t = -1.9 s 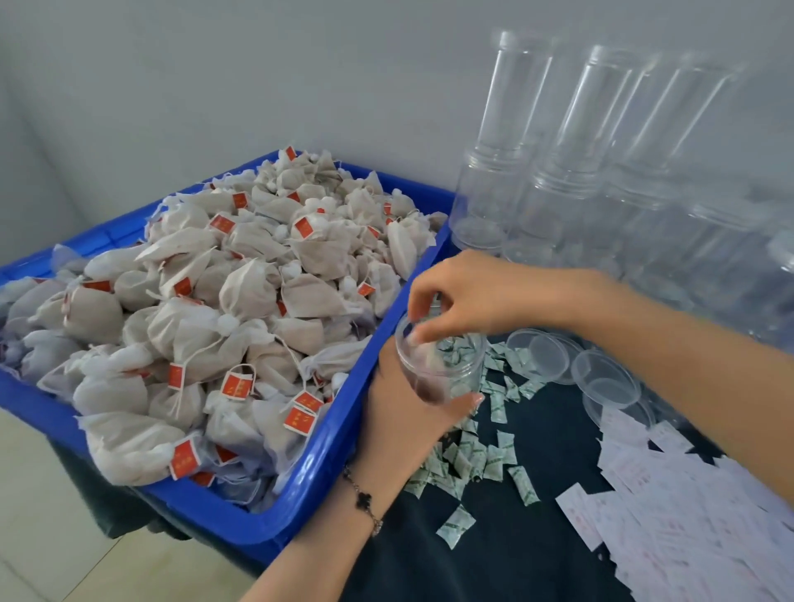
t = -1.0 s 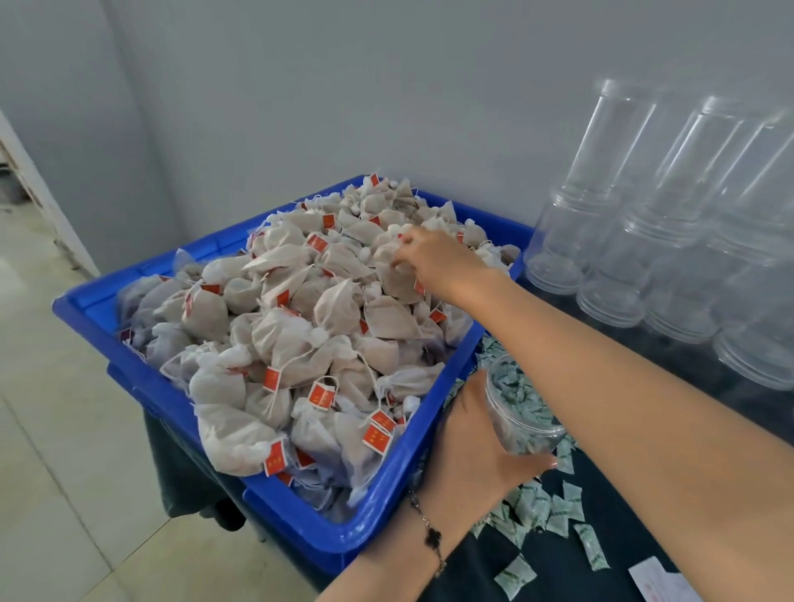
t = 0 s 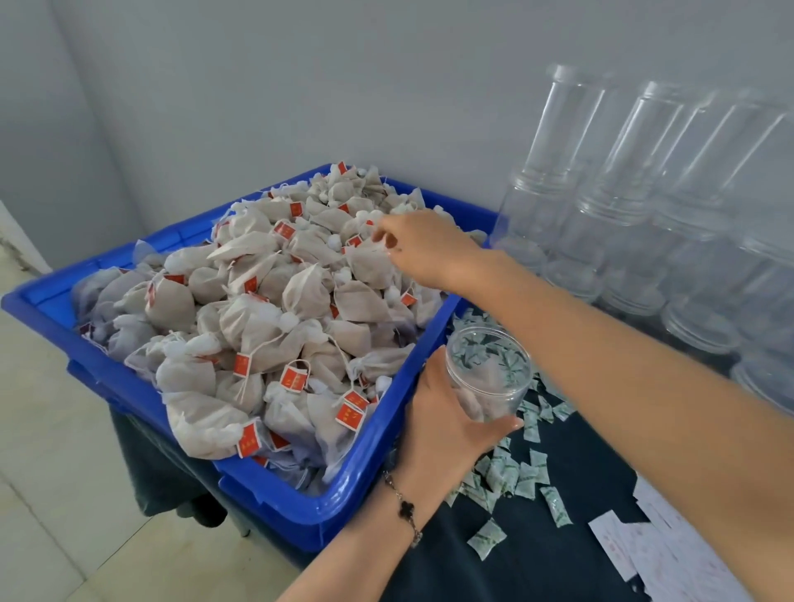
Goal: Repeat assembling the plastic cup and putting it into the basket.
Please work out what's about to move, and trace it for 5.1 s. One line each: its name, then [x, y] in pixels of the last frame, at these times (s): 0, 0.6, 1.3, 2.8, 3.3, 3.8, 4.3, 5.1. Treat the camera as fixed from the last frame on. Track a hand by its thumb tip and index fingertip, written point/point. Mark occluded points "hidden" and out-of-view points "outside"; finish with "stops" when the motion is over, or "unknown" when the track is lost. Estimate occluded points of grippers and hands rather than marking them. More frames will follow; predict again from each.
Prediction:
clear plastic jar: [488, 374] [499, 379] [495, 379] [528, 404] [569, 440] [611, 497] [598, 508] [592, 493]
white tea bag with red tag: hidden [453, 251] [493, 394] hidden hidden hidden hidden hidden
white tea bag with red tag: hidden hidden hidden [530, 391] [593, 449] [622, 516] [591, 492] [588, 478]
left hand: [519, 425]/[451, 350] [530, 431]/[462, 348] [525, 425]/[463, 349] [576, 459]/[497, 374] [611, 516]/[530, 406] [652, 564]/[576, 451] [635, 592]/[559, 483] [622, 575]/[550, 477]
right hand: [396, 245]/[372, 233] [445, 269]/[447, 245] [438, 272]/[424, 269] [536, 380]/[519, 371] [618, 436]/[607, 440] [632, 496]/[595, 493] [547, 422]/[523, 413] [615, 440]/[646, 444]

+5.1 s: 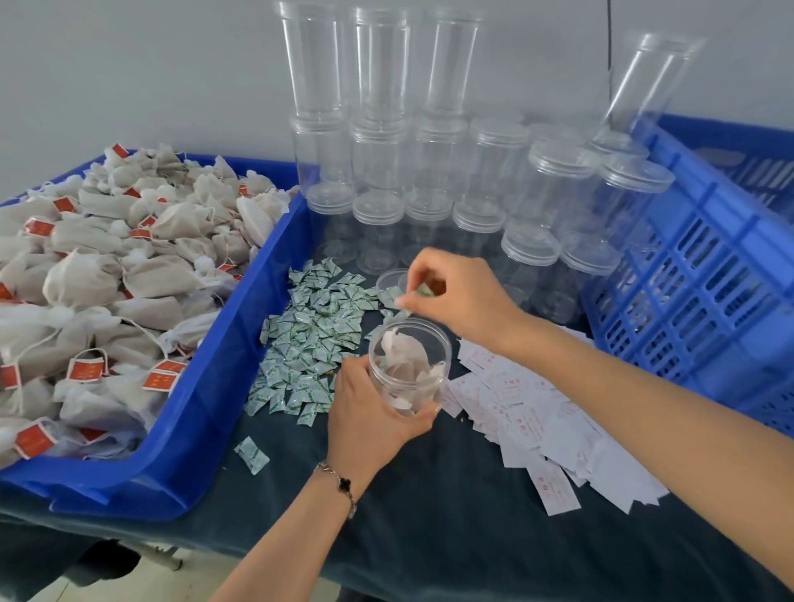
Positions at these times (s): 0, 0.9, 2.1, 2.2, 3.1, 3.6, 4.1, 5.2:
clear plastic jar: [409, 365] [409, 365] [408, 364] [408, 364] [427, 352] [626, 266] outside [669, 171]
white tea bag with red tag: [404, 355] [402, 373] [403, 372] [402, 372] hidden hidden hidden hidden
small green sachet: [419, 293] [411, 371] [417, 372] [417, 372] hidden hidden hidden hidden
white paper label: hidden hidden [463, 325] [447, 311] [428, 367] [631, 269] outside hidden
left hand: [440, 412]/[379, 366] [440, 410]/[378, 365] [441, 411]/[376, 366] [440, 411]/[376, 367] [465, 399]/[398, 353] unknown
right hand: [397, 314]/[414, 306] [488, 309]/[461, 303] [455, 307]/[470, 316] [435, 307]/[450, 315] [469, 330]/[462, 329] unknown

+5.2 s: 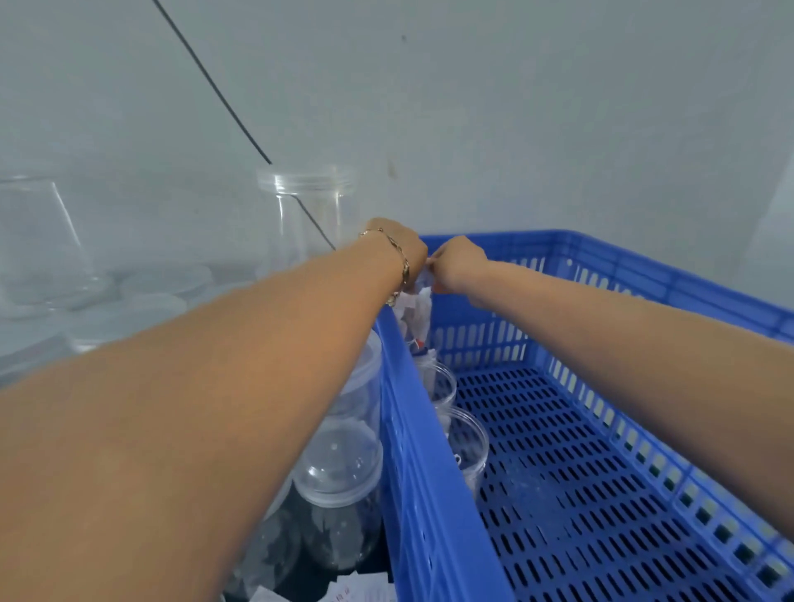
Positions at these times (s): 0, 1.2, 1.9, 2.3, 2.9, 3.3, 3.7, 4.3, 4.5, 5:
clear plastic jar: [416, 304] [430, 312] [405, 303] stops
clear plastic jar: [309, 226] [309, 226] [309, 226] [313, 231] [53, 235] hidden outside hidden hidden hidden
clear round plastic lid: [306, 180] [306, 180] [306, 180] [306, 179] outside hidden hidden hidden hidden hidden
left hand: [416, 285]/[401, 275] [436, 276]/[431, 277] [277, 162]/[282, 171] [284, 255]/[243, 224] [84, 241]/[1, 218] unknown
right hand: [435, 268]/[440, 276] [442, 267]/[439, 274] [438, 220]/[442, 211] [342, 227]/[343, 212] [132, 219]/[123, 186] unknown

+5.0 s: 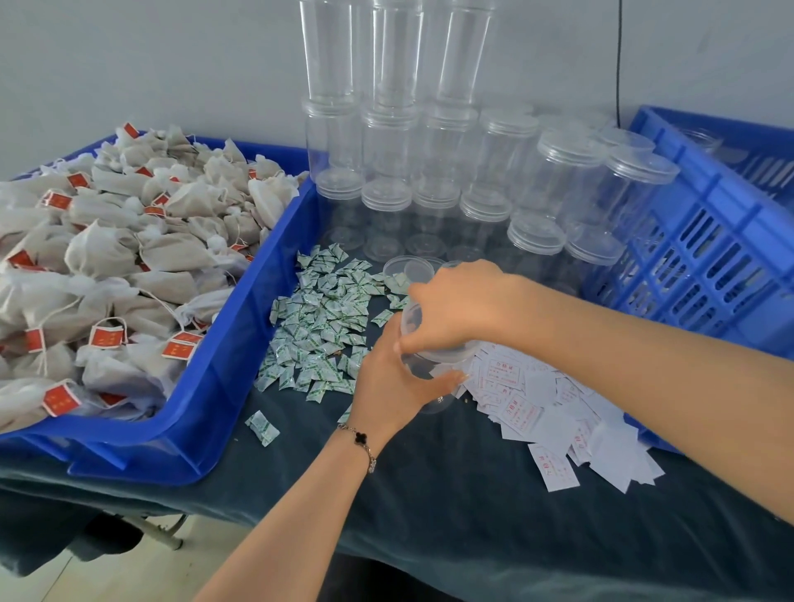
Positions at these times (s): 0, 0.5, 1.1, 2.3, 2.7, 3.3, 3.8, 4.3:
clear plastic jar: [437, 361] [437, 351] [343, 273] [314, 293] [314, 295] [313, 311] stops
clear round plastic lid: [438, 321] [476, 266] [380, 345] stops
white tea bag with red tag: hidden hidden hidden [219, 241] [273, 207] [314, 332] hidden hidden
left hand: [469, 376]/[434, 313] [469, 377]/[433, 316] [383, 290]/[319, 254] [352, 311]/[292, 271] [354, 317]/[291, 282] [347, 334]/[282, 297] [347, 341]/[279, 309] [345, 338]/[282, 314]
right hand: [394, 345]/[412, 304] [457, 289]/[475, 238] [383, 229]/[371, 225] [223, 210]/[196, 214] [290, 197]/[275, 186] [232, 246]/[209, 242] [237, 254]/[222, 253] [219, 233]/[210, 226]

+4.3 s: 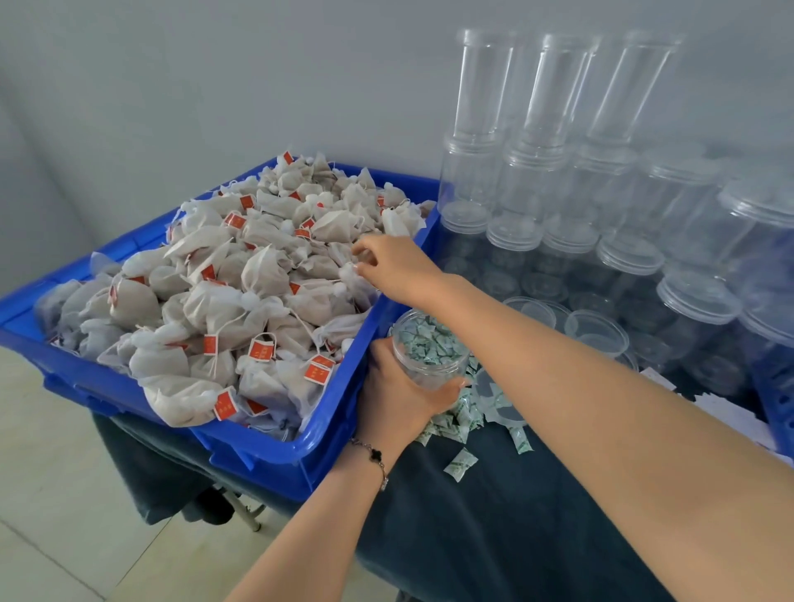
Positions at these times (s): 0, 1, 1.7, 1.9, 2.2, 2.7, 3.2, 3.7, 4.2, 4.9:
clear plastic jar: [429, 350] [432, 350] [432, 347] [433, 348] [426, 357] [423, 361] [433, 349] [425, 364] [432, 349] [545, 409]
white tea bag with red tag: [360, 281] [430, 356] [423, 359] hidden hidden hidden hidden hidden hidden hidden
white tea bag with red tag: hidden hidden [363, 283] [428, 324] [427, 364] hidden hidden hidden hidden hidden
white tea bag with red tag: hidden hidden hidden hidden hidden [333, 314] [432, 353] [425, 366] hidden hidden
white tea bag with red tag: hidden hidden hidden hidden hidden hidden hidden [327, 292] [428, 337] [538, 405]
left hand: [466, 385]/[403, 346] [465, 384]/[402, 345] [468, 384]/[404, 343] [467, 385]/[402, 346] [461, 387]/[403, 346] [463, 382]/[399, 329] [467, 386]/[402, 345] [465, 384]/[401, 335] [466, 385]/[401, 346] [578, 460]/[514, 388]
right hand: [359, 261]/[350, 253] [399, 304]/[398, 304] [375, 258]/[362, 261] [422, 301]/[416, 304] [324, 272]/[315, 275] [334, 314]/[309, 264] [427, 325]/[404, 311] [339, 285]/[332, 272] [423, 322]/[415, 307] [523, 338]/[503, 334]

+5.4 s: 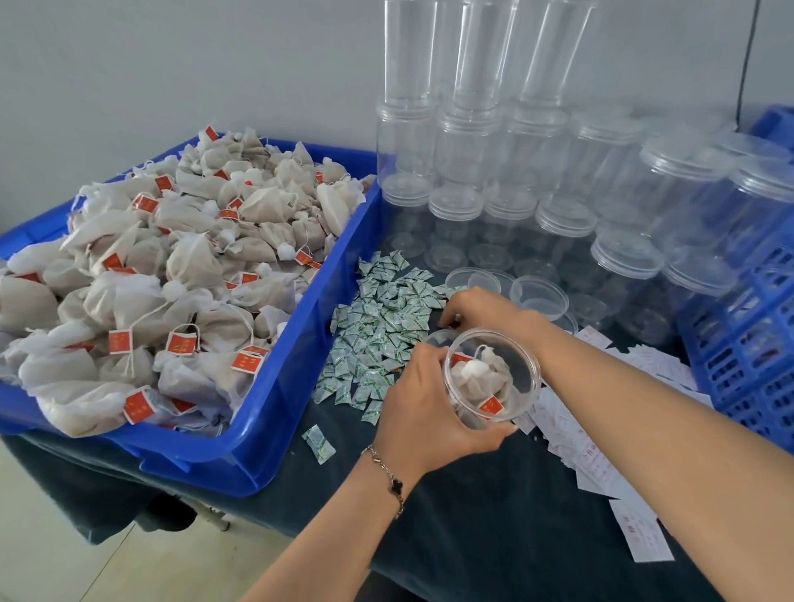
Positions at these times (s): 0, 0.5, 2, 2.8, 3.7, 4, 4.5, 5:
clear plastic jar: [489, 379] [495, 371] [534, 390] [531, 394] [577, 389] outside outside outside
white tea bag with red tag: [479, 377] [488, 371] [527, 390] [526, 396] [569, 394] outside hidden hidden
small green sachet: hidden [483, 294] hidden hidden hidden hidden hidden outside
white paper label: hidden hidden [578, 388] [600, 396] [607, 357] hidden hidden hidden
left hand: [513, 430]/[452, 358] [520, 421]/[459, 353] [569, 445]/[507, 373] [570, 453]/[504, 380] [637, 454]/[562, 366] outside outside outside
right hand: [454, 336]/[446, 334] [491, 290]/[489, 294] [570, 404]/[579, 368] [601, 384]/[600, 387] [637, 373]/[624, 355] outside outside outside

